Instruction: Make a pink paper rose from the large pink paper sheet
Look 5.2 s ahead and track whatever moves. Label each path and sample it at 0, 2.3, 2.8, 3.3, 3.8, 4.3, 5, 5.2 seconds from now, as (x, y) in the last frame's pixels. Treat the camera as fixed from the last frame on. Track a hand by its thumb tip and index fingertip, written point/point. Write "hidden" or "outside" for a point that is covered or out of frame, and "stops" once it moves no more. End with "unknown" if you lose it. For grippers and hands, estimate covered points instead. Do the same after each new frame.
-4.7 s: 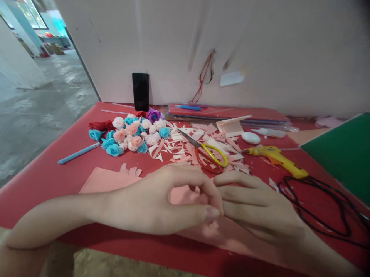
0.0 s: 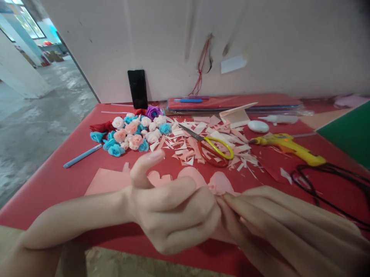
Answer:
small pink paper rose on a thin stem: hidden (218, 195) (218, 195) (219, 193) (223, 207) (223, 218) (229, 186) (227, 187)

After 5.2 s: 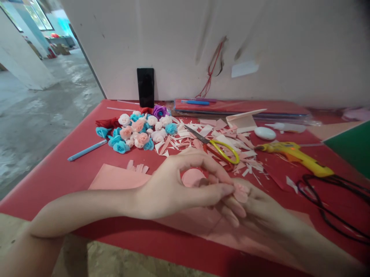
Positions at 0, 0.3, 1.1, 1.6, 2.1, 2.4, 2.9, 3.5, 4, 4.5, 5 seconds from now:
small pink paper rose on a thin stem: (240, 192) (239, 195) (236, 194) (235, 194) (232, 191) (229, 187) (232, 192) (232, 197) (228, 201) (226, 204) (224, 206)
left hand: (231, 189)/(226, 189) (233, 192)/(228, 194) (233, 191)/(225, 194) (233, 192)/(222, 193) (229, 189)/(222, 194) (227, 183)/(220, 191) (219, 181)/(219, 187) (228, 189)/(220, 197) (230, 183)/(220, 197) (232, 187)/(217, 198) (236, 187)/(214, 195)
right hand: (233, 196)/(243, 216) (232, 197)/(241, 220) (229, 196)/(234, 216) (227, 194)/(230, 216) (225, 190)/(224, 211) (220, 185)/(222, 205) (225, 189)/(223, 206) (220, 193)/(216, 208) (219, 197)/(219, 213) (222, 201)/(221, 216) (219, 201)/(220, 222)

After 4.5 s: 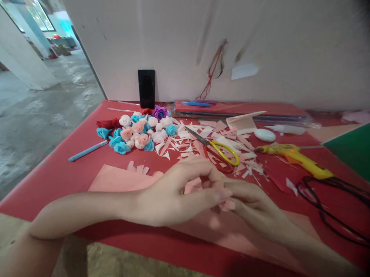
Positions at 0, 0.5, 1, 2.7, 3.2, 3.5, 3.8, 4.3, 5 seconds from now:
small pink paper rose on a thin stem: (227, 205) (225, 208) (236, 190) (239, 203) (240, 203) (238, 204) (235, 204) (234, 211) (241, 222)
left hand: (233, 189)/(218, 200) (237, 189)/(215, 197) (229, 189)/(230, 182) (252, 196)/(238, 201) (250, 200)/(246, 204) (239, 199)/(245, 202) (238, 204)/(245, 204) (240, 213)/(247, 212) (239, 224)/(230, 218)
right hand: (223, 203)/(221, 218) (220, 203)/(221, 224) (230, 187)/(234, 214) unknown

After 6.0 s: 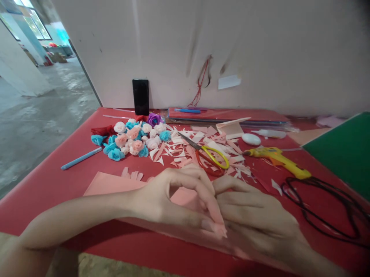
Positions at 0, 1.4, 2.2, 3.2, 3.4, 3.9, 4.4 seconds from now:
small pink paper rose on a thin stem: (220, 230) (209, 206) (224, 213) (218, 214) (218, 213) (224, 216) (219, 210)
left hand: (220, 237)/(217, 231) (218, 219)/(215, 214) (221, 215)/(220, 218) (218, 218)/(218, 211) (217, 216)/(218, 211) (219, 219)/(215, 219) (216, 214)/(221, 208)
right hand: (216, 218)/(207, 226) (210, 218)/(213, 245) (212, 209)/(209, 223) (213, 201)/(202, 212) (218, 202)/(207, 208) (218, 207)/(206, 203) (216, 203)/(198, 205)

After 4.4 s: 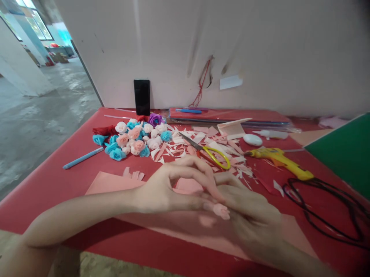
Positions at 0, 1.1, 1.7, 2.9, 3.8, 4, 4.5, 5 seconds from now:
small pink paper rose on a thin stem: (221, 211) (217, 196) (215, 194) (185, 193) stops
left hand: (218, 214)/(223, 208) (214, 202)/(227, 197) (212, 194)/(222, 193) (168, 187)/(171, 186) (169, 186)/(171, 184) (169, 185)/(170, 184) (170, 185)/(169, 186) (169, 187)/(167, 188)
right hand: (218, 203)/(200, 205) (210, 206)/(205, 222) (213, 191)/(203, 199) (180, 193)/(185, 204) stops

